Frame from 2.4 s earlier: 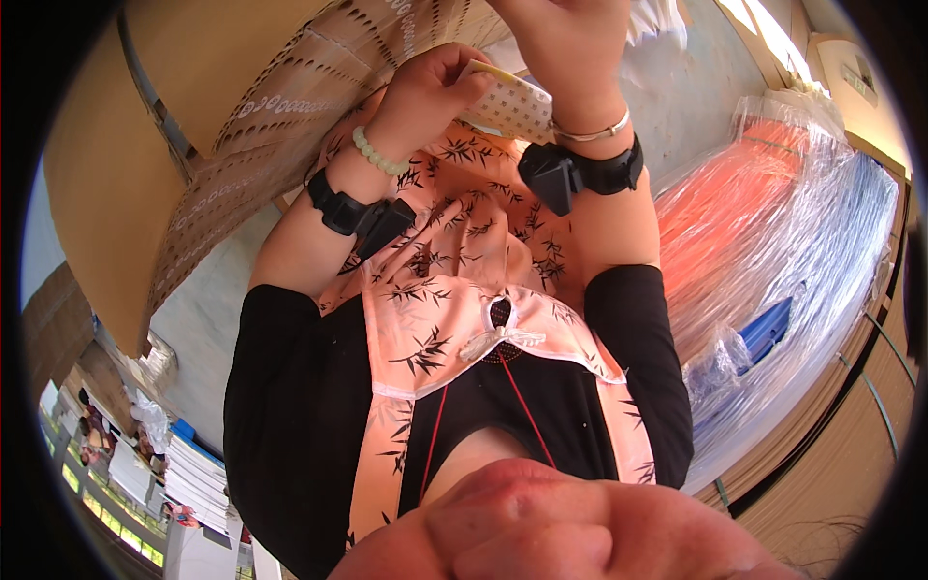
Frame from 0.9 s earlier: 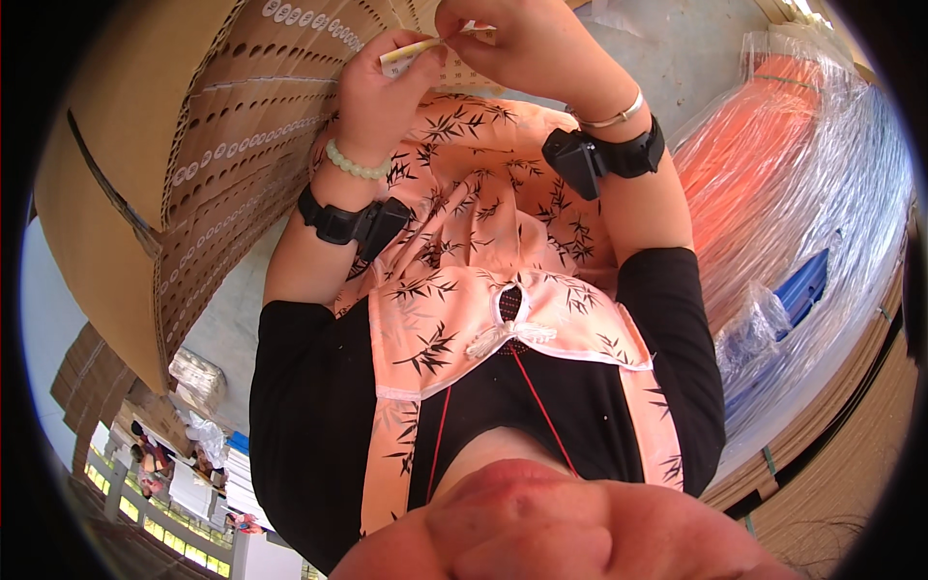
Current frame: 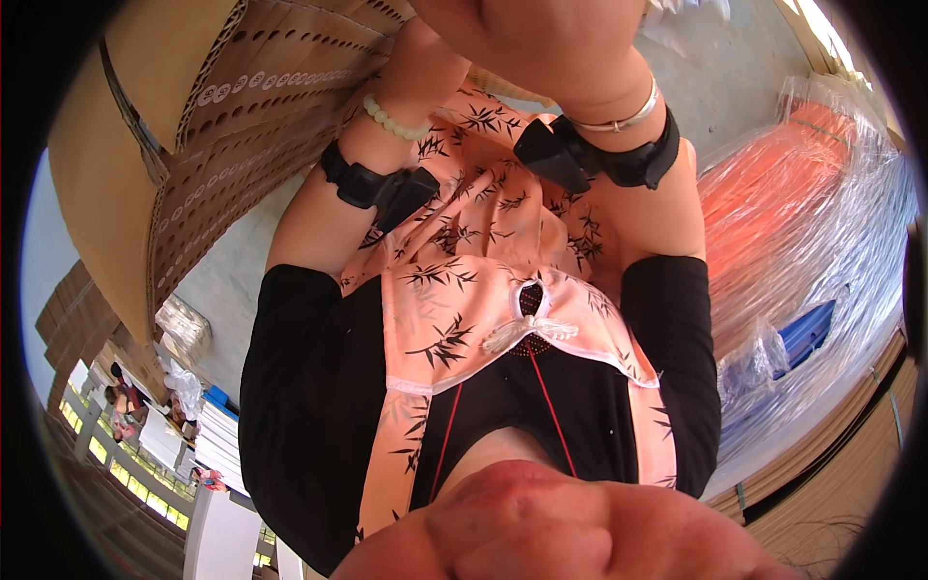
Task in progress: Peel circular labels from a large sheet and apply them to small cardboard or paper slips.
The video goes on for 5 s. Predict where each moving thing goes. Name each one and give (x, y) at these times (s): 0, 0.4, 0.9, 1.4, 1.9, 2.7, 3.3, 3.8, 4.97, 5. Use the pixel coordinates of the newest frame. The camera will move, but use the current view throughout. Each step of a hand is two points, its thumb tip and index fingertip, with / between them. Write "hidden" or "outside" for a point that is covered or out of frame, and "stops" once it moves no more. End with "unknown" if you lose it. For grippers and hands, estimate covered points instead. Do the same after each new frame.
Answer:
yellow-backed sheet of round labels: (511, 72) (514, 86) (515, 88) (516, 86) (515, 91) (517, 65) (518, 46) (482, 35) (578, 43) (579, 41)
left hand: (474, 19)/(483, 18) (501, 26)/(504, 29) (511, 31)/(505, 34) (511, 33)/(502, 26) (512, 33)/(508, 25) (507, 18)/(506, 1) (450, 22)/(463, 9) (427, 13)/(437, 0) (432, 16)/(441, 9) (424, 20)/(434, 12)
right hand: outside outside outside outside outside outside outside (516, 13)/outside outside outside

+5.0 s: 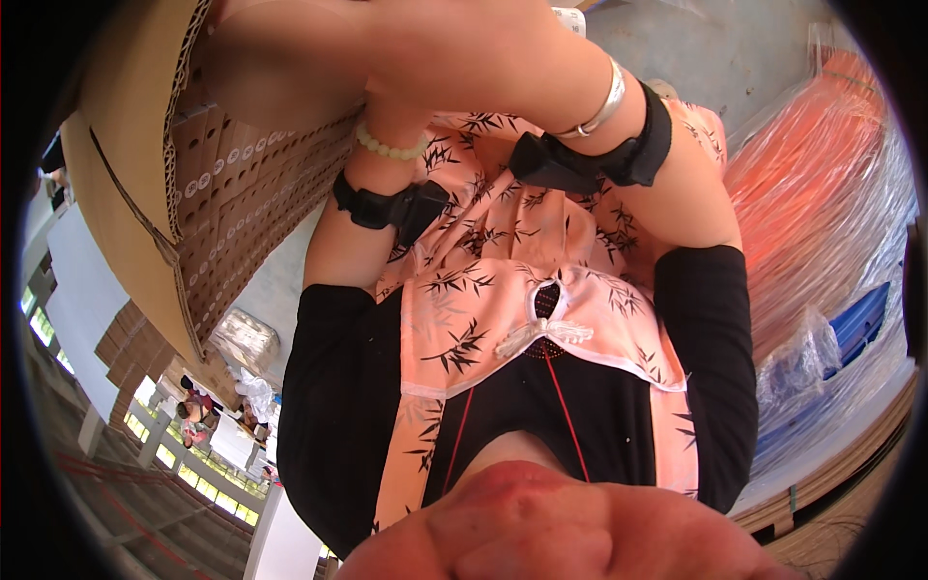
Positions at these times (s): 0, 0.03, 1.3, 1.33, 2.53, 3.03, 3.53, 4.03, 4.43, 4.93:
yellow-backed sheet of round labels: (568, 20) (570, 17) (461, 47) (460, 47) (478, 41) (481, 54) (483, 67) (485, 78) (486, 77) hidden
left hand: (413, 28)/(421, 18) (407, 33)/(415, 23) (427, 37)/(420, 27) (427, 36)/(420, 27) (444, 19)/(450, 10) (445, 10)/outside (448, 12)/(449, 1) stops
right hand: (343, 32)/outside (350, 25)/outside (487, 10)/(481, 6) (488, 10)/(482, 5) outside (260, 6)/outside (272, 32)/(280, 15) (293, 2)/outside (282, 12)/outside (279, 8)/outside

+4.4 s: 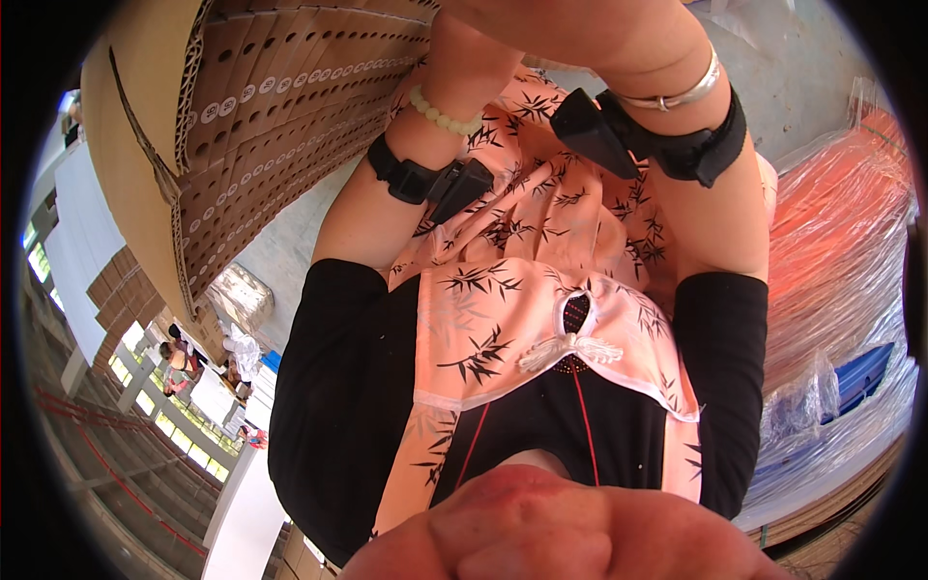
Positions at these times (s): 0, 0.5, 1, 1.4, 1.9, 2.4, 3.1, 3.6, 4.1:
yellow-backed sheet of round labels: (548, 62) hidden hidden hidden (618, 97) (607, 79) stops
left hand: outside outside outside outside (570, 76)/(572, 66) (553, 83)/(562, 67) (587, 85)/(581, 66) (568, 76)/(563, 66) (574, 67)/(570, 55)

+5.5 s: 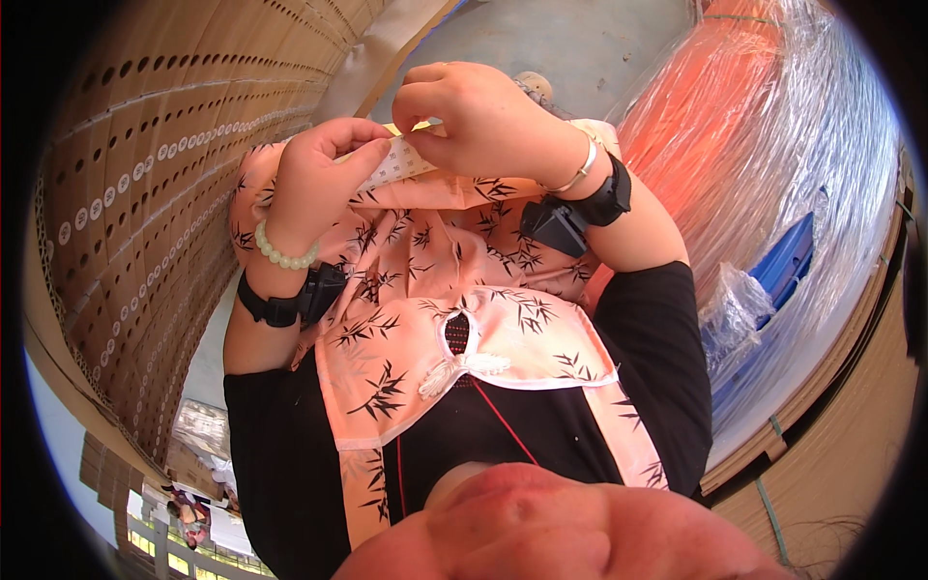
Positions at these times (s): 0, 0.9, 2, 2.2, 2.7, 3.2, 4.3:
yellow-backed sheet of round labels: (397, 157) (405, 157) (422, 166) (420, 165) (417, 161) (437, 162) (441, 152)
small round white label: hidden hidden (405, 144) (402, 141) (401, 138) (421, 130) hidden
left hand: (384, 146)/(390, 136) (400, 158)/(407, 149) (400, 155)/(395, 149) (396, 153)/(390, 146) (395, 149)/(390, 141) (409, 144)/(407, 133) (436, 172)/(426, 138)
right hand: (422, 136)/(416, 129) (427, 149)/(417, 140) (416, 133)/(409, 121) (415, 135)/(412, 124) (414, 135)/(414, 130) (427, 129)/(430, 123) (435, 107)/(436, 103)

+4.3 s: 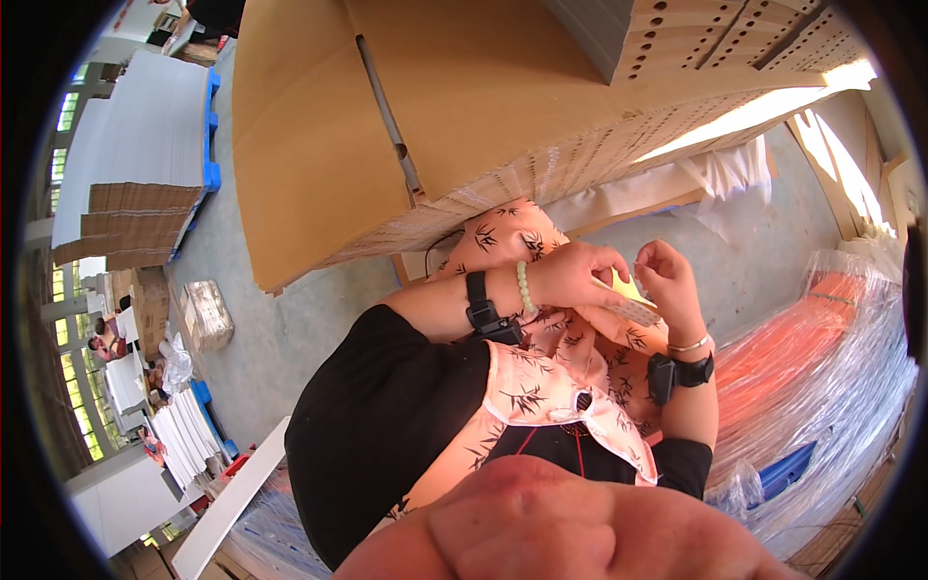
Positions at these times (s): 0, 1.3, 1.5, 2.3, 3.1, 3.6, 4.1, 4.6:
yellow-backed sheet of round labels: (626, 296) (630, 299) (632, 296) (643, 282) (627, 303) (589, 295) (580, 303) (580, 308)
small round white label: hidden hidden hidden hidden hidden (595, 200) (562, 207) (556, 208)
right hand: (635, 267)/(638, 266) (640, 266)/(644, 266) (640, 266)/(645, 266) (703, 246)/(704, 247) (657, 234)/(655, 236) (597, 201)/(593, 204) (564, 210)/(562, 212) (560, 212)/(555, 209)

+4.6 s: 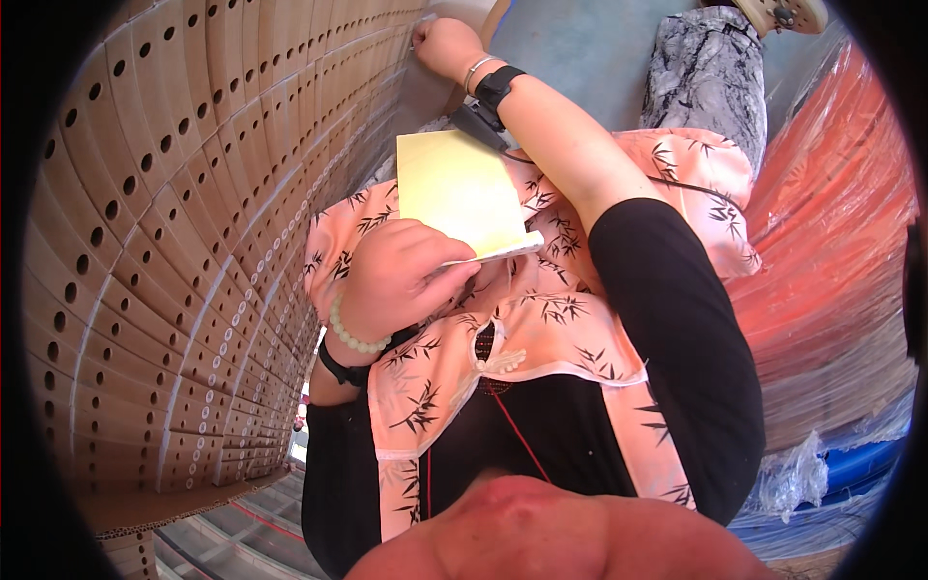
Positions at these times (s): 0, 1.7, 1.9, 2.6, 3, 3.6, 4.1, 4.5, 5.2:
yellow-backed sheet of round labels: (461, 197) (458, 202) (457, 202) (455, 202) (456, 208) (459, 210) (459, 207) (465, 178) (429, 150)
left hand: (470, 269)/(465, 259) (470, 271)/(465, 261) (470, 271)/(465, 263) (471, 270)/(466, 262) (472, 273)/(465, 264) (469, 272)/(462, 263) (468, 270)/(461, 260) (462, 251)/(456, 239) (416, 161)/(412, 144)
right hand: (420, 46)/(415, 45) (420, 51)/(418, 47) (424, 53)/(419, 49) (421, 55)/(415, 51) (419, 65)/(416, 53) (413, 97)/(415, 50) (410, 105)/(408, 60) (432, 66)/(425, 49) (453, 146)/(449, 132)

